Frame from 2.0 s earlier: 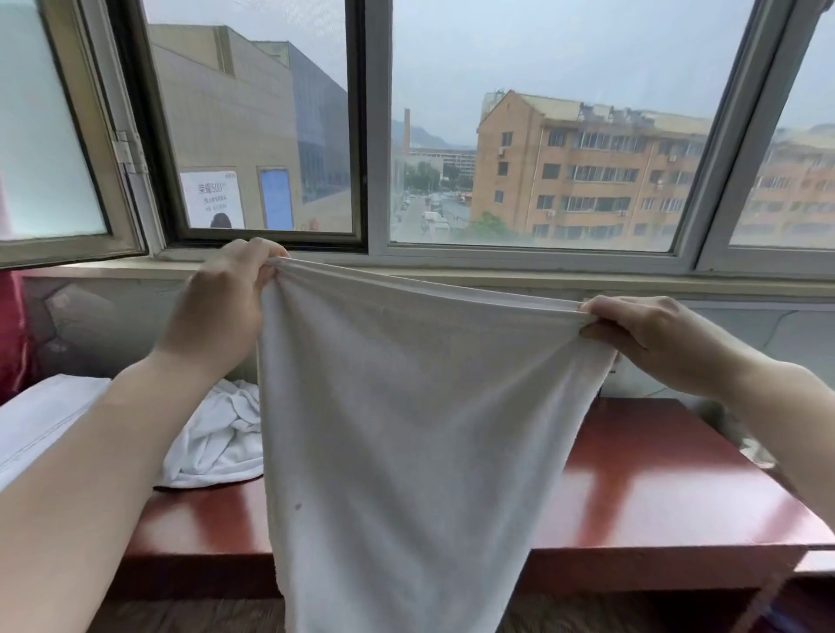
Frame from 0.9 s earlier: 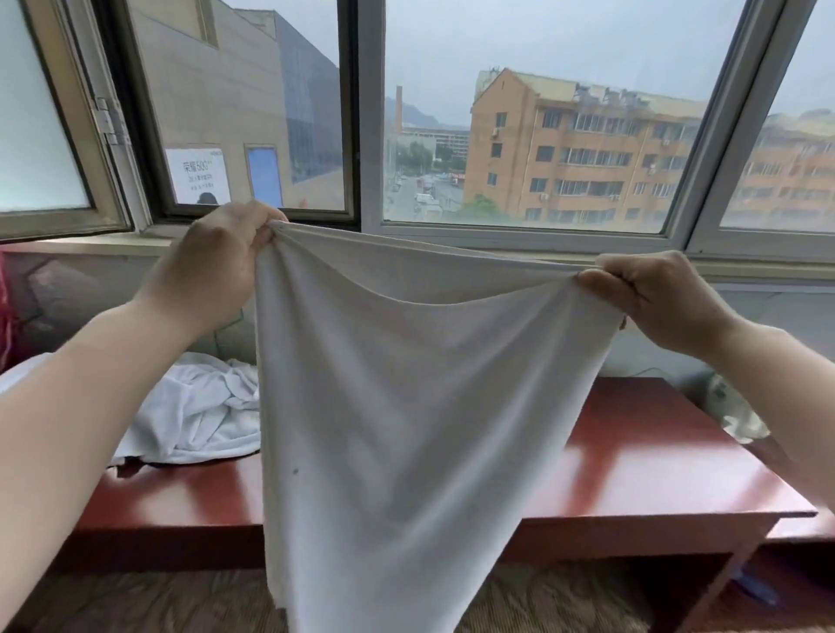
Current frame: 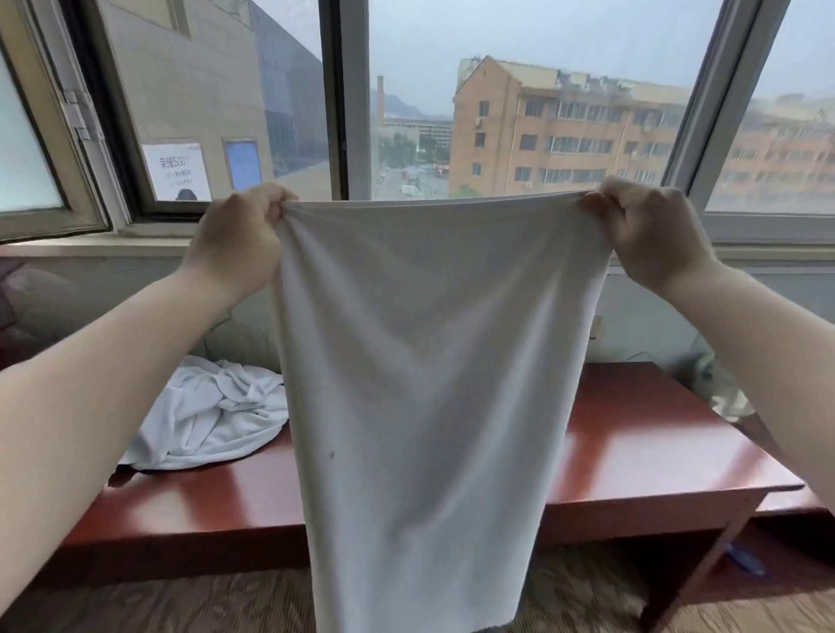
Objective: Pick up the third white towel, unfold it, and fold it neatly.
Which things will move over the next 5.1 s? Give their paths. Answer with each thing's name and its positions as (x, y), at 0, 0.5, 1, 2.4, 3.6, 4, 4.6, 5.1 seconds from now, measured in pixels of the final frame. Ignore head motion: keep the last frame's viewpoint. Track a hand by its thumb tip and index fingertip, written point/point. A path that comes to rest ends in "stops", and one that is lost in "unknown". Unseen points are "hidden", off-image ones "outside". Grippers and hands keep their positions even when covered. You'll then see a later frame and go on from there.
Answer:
white towel: (433, 405) (445, 371) (461, 380) (452, 439) stops
left hand: (264, 207)/(295, 202) (339, 228)/(365, 214) (390, 282)/(402, 277) (421, 448)/(402, 432) (364, 515)/(362, 511) (380, 518)/(373, 530) (389, 533)/(376, 546) (393, 508)/(393, 518)
right hand: (590, 190)/(603, 222) (571, 202)/(555, 213) (515, 273)/(509, 287) (494, 462)/(488, 447) (443, 488)/(447, 489) (449, 489)/(439, 475) (421, 510)/(406, 515) (392, 511)/(398, 516)

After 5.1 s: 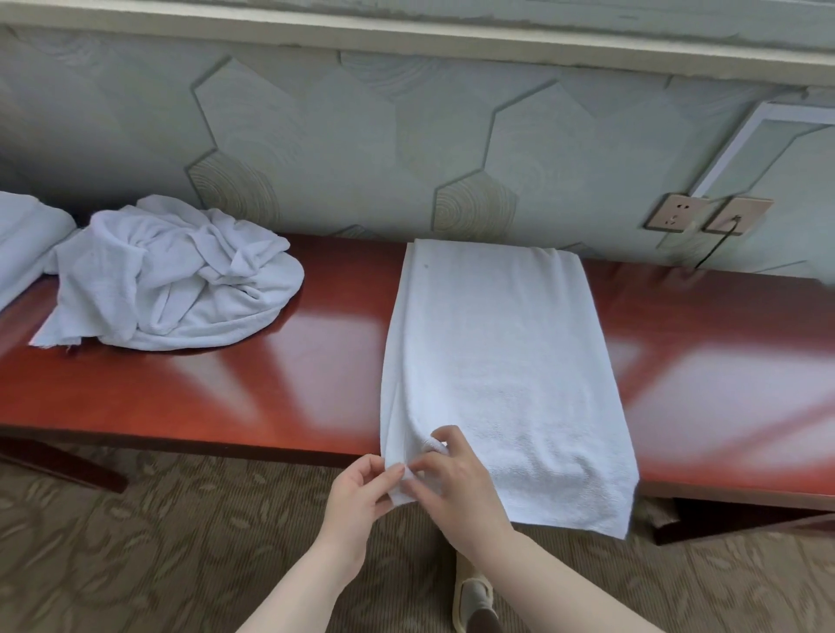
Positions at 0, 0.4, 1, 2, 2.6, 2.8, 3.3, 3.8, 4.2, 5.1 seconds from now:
white towel: (509, 378) (510, 377) (513, 376) (514, 374) (511, 377) (514, 380) (528, 367) (547, 352) (547, 360) (539, 366)
left hand: (404, 468)/(402, 480) (412, 457)/(390, 437) (413, 445)/(418, 436) (419, 445)/(418, 429) (410, 432)/(420, 427) (423, 418)/(430, 423) (454, 379)/(438, 372) (474, 348)/(453, 342) (473, 327)/(452, 320) (457, 352)/(450, 352)
right hand: (401, 473)/(411, 473) (438, 436)/(434, 438) (429, 436)/(439, 454) (470, 399)/(467, 377) (421, 431)/(416, 427) (423, 435)/(419, 434) (496, 429)/(504, 409) (549, 398)/(561, 401) (618, 461)/(616, 443) (623, 502)/(626, 501)

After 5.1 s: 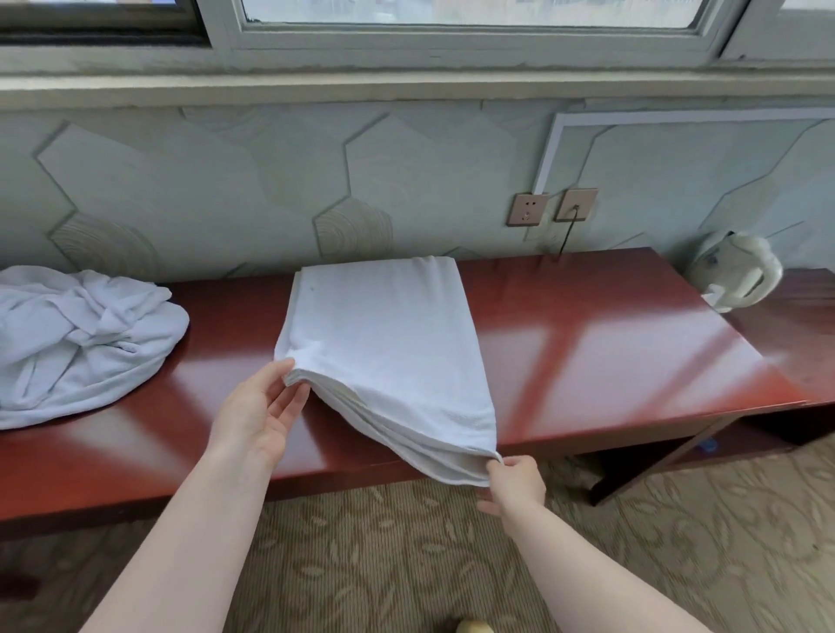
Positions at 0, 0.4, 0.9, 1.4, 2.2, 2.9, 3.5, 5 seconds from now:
white towel: (391, 362) (382, 371) (384, 237) (384, 285) (399, 371) (396, 374) (398, 372) (397, 358)
left hand: (298, 363)/(293, 364) (270, 425)/(260, 429) (226, 242)/(215, 241) (254, 336)/(243, 335) (300, 480)/(302, 469) (293, 478)/(290, 489) (293, 477)/(300, 482) (369, 370)/(354, 359)
right hand: (493, 466)/(498, 465) (501, 454)/(491, 457) (528, 256)/(517, 254) (521, 333)/(515, 336) (529, 468)/(518, 460) (530, 480)/(526, 466) (515, 446)/(517, 458) (394, 386)/(394, 361)

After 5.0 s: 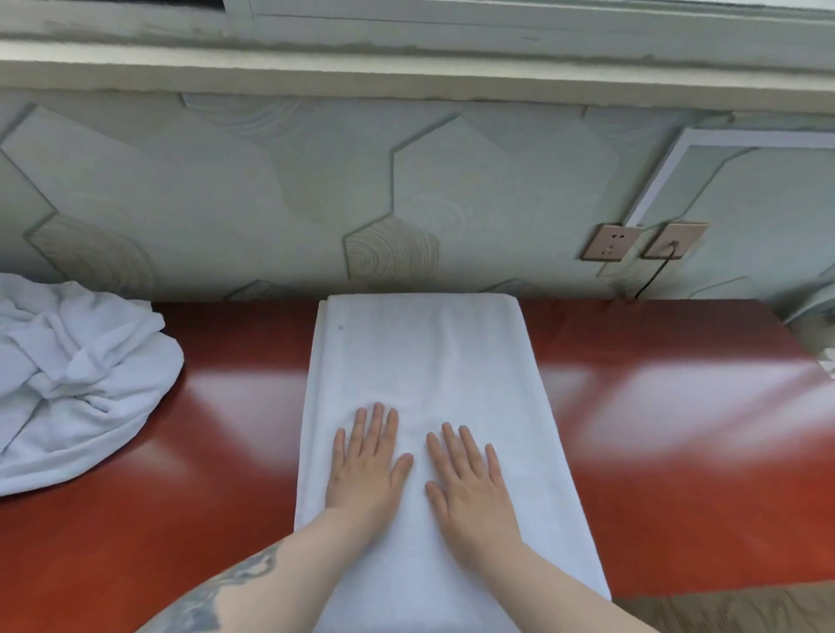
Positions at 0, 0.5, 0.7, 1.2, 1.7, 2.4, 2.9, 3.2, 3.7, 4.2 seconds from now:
white towel: (437, 444) (437, 436) (420, 438) (434, 449) (436, 456) (436, 453) (444, 466) (444, 474) (532, 460) (507, 439)
left hand: (401, 459)/(382, 431) (432, 446)/(421, 408) (508, 501)/(503, 446) (434, 470)/(421, 428) (346, 424)/(321, 393) (402, 513)/(386, 471) (378, 531)/(349, 475) (395, 550)/(364, 499) (537, 506)/(522, 490) (445, 393)/(447, 361)
right hand: (432, 490)/(433, 446) (471, 443)/(484, 414) (495, 453)/(495, 411) (559, 490)/(551, 448) (559, 492)/(552, 450) (499, 529)/(501, 478) (518, 568)/(512, 513) (518, 563)/(508, 555) (593, 489)/(615, 461) (546, 486)/(578, 452)

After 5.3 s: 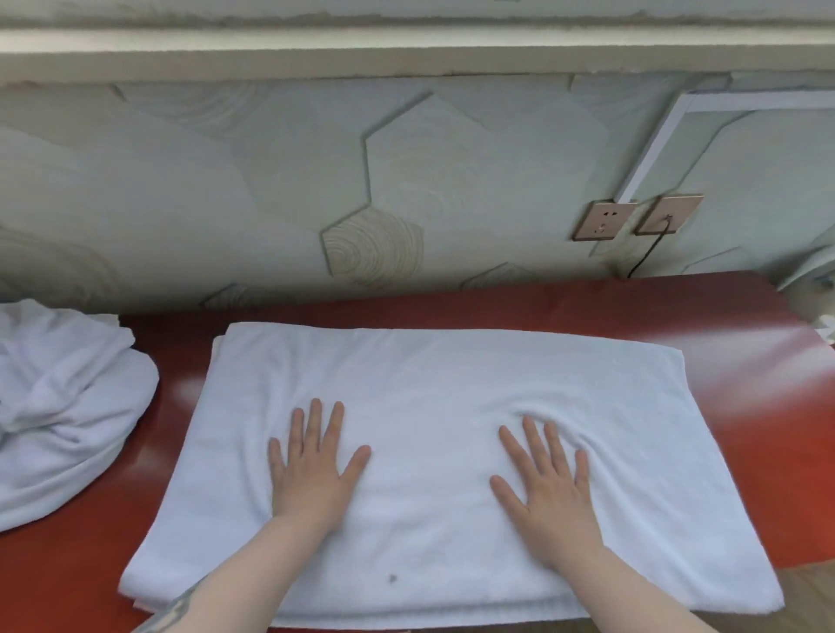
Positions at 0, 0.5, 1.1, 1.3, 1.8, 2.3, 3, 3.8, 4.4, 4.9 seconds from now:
white towel: (450, 470) (445, 461) (428, 449) (422, 441) (375, 447) (376, 453) (380, 457) (385, 462) (394, 468) (415, 461)
left hand: (366, 443)/(332, 399) (247, 466)/(231, 432) (198, 373)/(202, 365) (197, 352)/(199, 356) (226, 356)/(218, 365) (233, 355)/(223, 357) (226, 341)/(218, 346) (215, 351)/(212, 339) (302, 441)/(289, 393) (451, 462)/(426, 411)
right hand: (500, 478)/(507, 428) (350, 489)/(349, 438) (274, 618)/(235, 626) (229, 533)/(201, 521) (202, 444)/(201, 447) (138, 476)/(165, 463) (136, 598)/(139, 593) (118, 575)/(120, 559) (345, 518)/(357, 474) (616, 522)/(627, 486)

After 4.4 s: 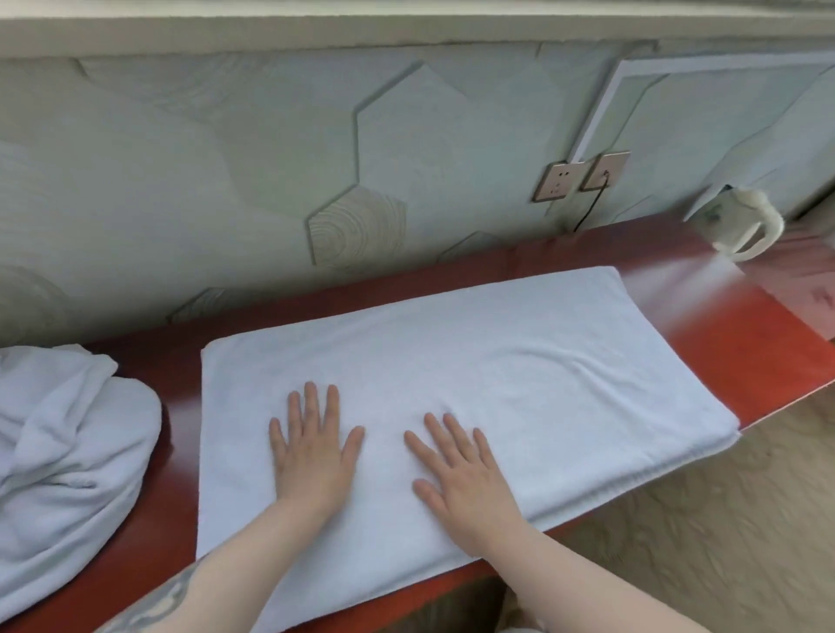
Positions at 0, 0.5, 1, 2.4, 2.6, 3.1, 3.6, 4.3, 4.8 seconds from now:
white towel: (450, 424) (468, 414) (500, 403) (603, 385) (602, 383) (585, 382) (557, 411) (443, 428) (430, 430)
left hand: (354, 422)/(327, 379) (501, 406)/(468, 367) (526, 427)/(474, 387) (609, 269)/(624, 268) (606, 263)/(613, 264) (601, 260)/(611, 266) (526, 238)/(541, 238) (375, 281)/(399, 288) (425, 297)/(404, 301)
right hand: (418, 481)/(412, 440) (638, 422)/(633, 396) (633, 355)/(620, 322) (719, 409)/(733, 404) (722, 414)/(737, 423) (737, 407)/(742, 411) (703, 409)/(705, 403) (514, 528)/(516, 507) (485, 552)/(484, 529)

